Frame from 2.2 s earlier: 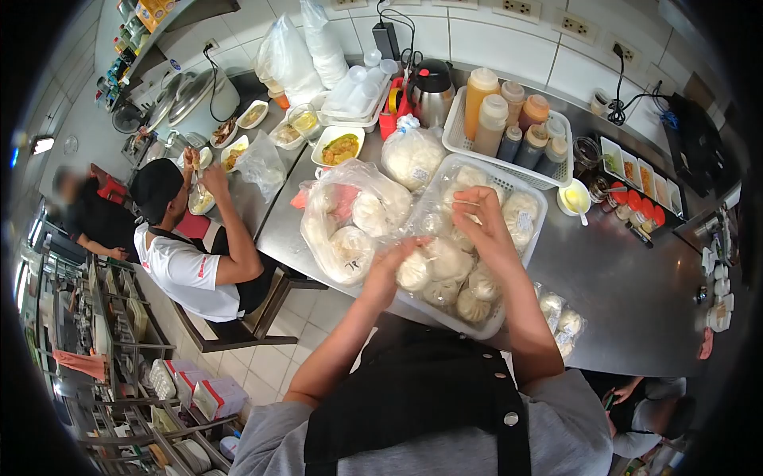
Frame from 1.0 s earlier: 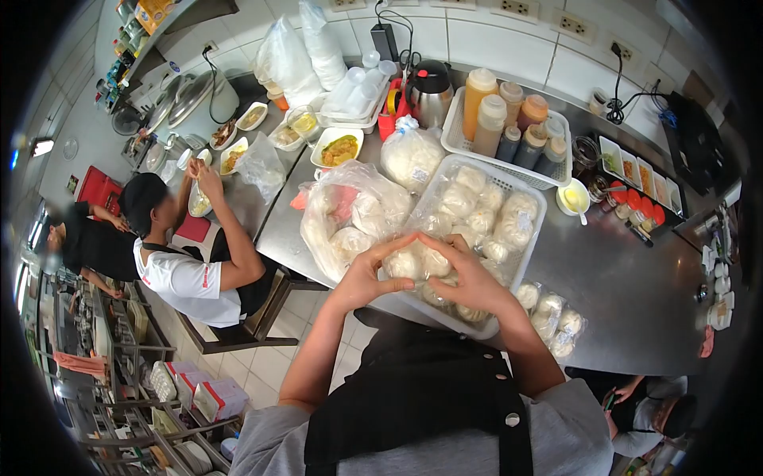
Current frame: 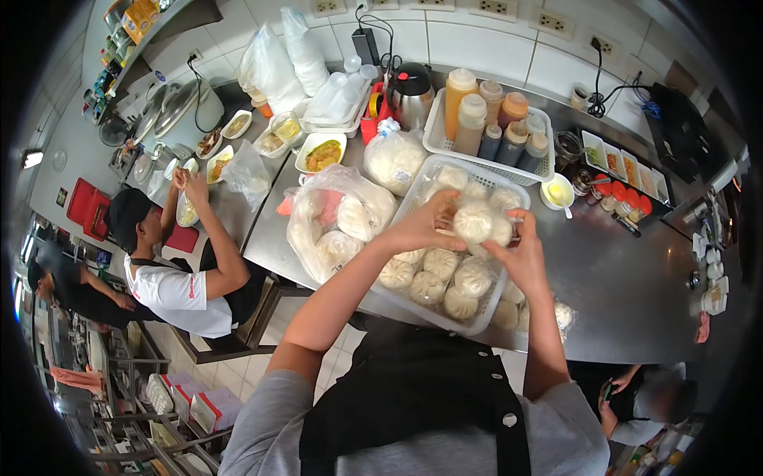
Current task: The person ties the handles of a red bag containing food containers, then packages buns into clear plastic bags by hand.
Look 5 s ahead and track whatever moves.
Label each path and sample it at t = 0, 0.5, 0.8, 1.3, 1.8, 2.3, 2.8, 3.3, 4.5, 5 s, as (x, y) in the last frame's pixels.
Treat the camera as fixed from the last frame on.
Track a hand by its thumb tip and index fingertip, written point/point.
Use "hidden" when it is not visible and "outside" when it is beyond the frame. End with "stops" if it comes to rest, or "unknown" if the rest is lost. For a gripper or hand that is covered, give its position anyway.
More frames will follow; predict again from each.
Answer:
clear packet of two buns: (483, 224) (476, 245) stops
clear packet of two buns: hidden hidden hidden (295, 224) (295, 224) (311, 217) (338, 248) (361, 261) (380, 269) (389, 265)
left hand: (464, 247)/(461, 196) (463, 258)/(469, 221) (464, 260)/(472, 230) (304, 240)/(297, 233) (297, 234)/(298, 232) (295, 250)/(284, 242) (343, 257)/(348, 232) (357, 264)/(370, 241) (361, 254)/(389, 253) (368, 252)/(401, 253)
right hand: (485, 244)/(506, 217) (487, 259)/(493, 239) (490, 253)/(492, 244) (318, 243)/(318, 231) (330, 220)/(328, 206) (323, 234)/(320, 202) (373, 253)/(382, 223) (408, 238)/(415, 216) (416, 276)/(407, 267) (411, 287)/(403, 275)

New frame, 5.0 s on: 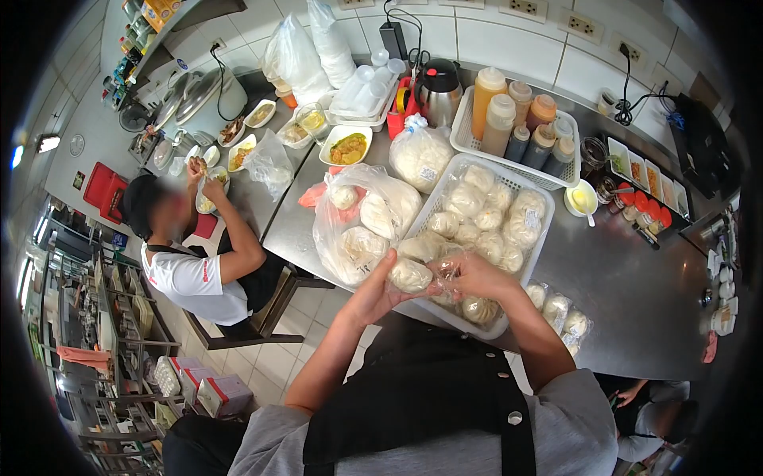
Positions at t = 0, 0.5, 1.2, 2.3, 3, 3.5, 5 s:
clear packet of two buns: (414, 264) (414, 250) (412, 254) (416, 261) (424, 257) (424, 257) (389, 244)
left hand: (391, 249)/(424, 252) (411, 276)/(421, 250) (389, 248)/(408, 234) (412, 266)/(411, 232) (403, 245)/(409, 222) (411, 258)/(419, 258) (391, 250)/(392, 221)
right hand: (433, 287)/(425, 274) (429, 258)/(436, 274) (424, 278)/(431, 269) (441, 247)/(440, 258) (448, 248)/(439, 246) (451, 249)/(444, 249) (421, 252)/(422, 236)

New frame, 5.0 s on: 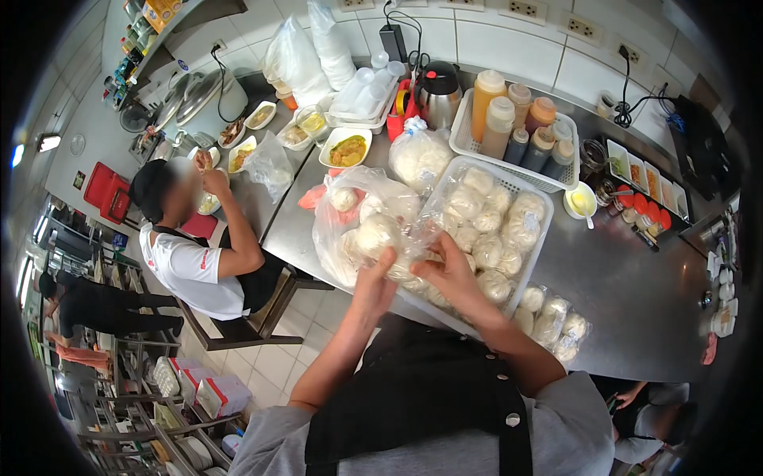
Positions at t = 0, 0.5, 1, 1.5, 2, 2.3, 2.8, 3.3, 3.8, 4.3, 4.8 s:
clear packet of two buns: (386, 244) (421, 264) (429, 267) (425, 263) (428, 259) (400, 268) (416, 263) (450, 229) hidden hidden hidden
clear labeled packet of two buns: (343, 199) (343, 199) (343, 199) (343, 199) (343, 199) (343, 199) (343, 199) (343, 199) (343, 199) (343, 202) (345, 223)
left hand: (389, 251)/(390, 222) (430, 269)/(428, 247) (410, 255)/(425, 242) (392, 229)/(402, 219) (427, 274)/(422, 230) (401, 296)/(374, 226) (406, 281)/(393, 232) (450, 239)/(433, 216) (350, 226)/(340, 212) (358, 260)/(339, 236) (345, 247)/(314, 228)
right hand: (419, 253)/(420, 237) (426, 244)/(433, 225) (436, 259)/(433, 241) (439, 235)/(438, 236) (447, 232)/(445, 232) (413, 299)/(408, 256) (438, 277)/(445, 238) (468, 250)/(480, 226) (410, 226)/(406, 200) (333, 202)/(350, 191) (351, 219)/(357, 217)

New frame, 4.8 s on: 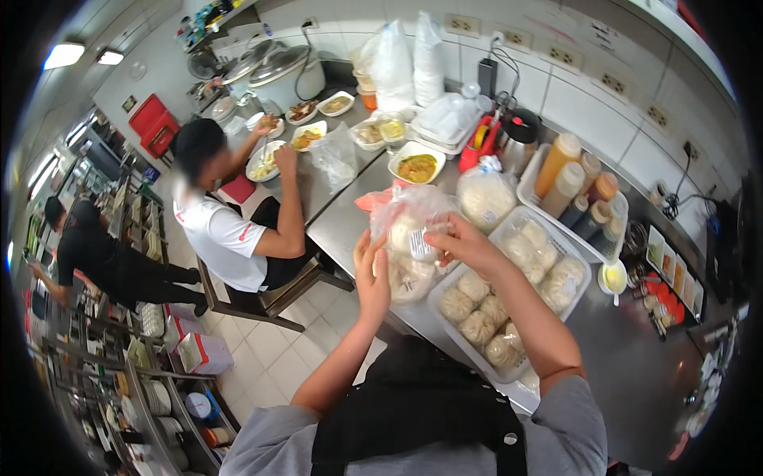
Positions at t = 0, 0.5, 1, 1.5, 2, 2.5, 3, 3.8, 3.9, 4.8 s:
clear labeled packet of two buns: (412, 239) (443, 266) (453, 296) (450, 301) (462, 303) (463, 293) stops
left hand: (402, 261)/(376, 233) (435, 277)/(447, 251) (439, 282)/(452, 271) (431, 275)/(452, 274) (443, 282)/(460, 284) (455, 284)/(461, 287) (430, 272)/(444, 286) (438, 297)/(454, 274) (437, 295)/(454, 275) (462, 309)/(461, 286)
right hand: (426, 239)/(427, 237) (532, 256)/(538, 241) (512, 288)/(510, 284) (496, 318)/(480, 301) (479, 306)/(474, 300) (486, 298)/(481, 285) (499, 293)/(489, 294) (486, 304)/(489, 278) (488, 305)/(491, 277) (475, 303)/(486, 296)

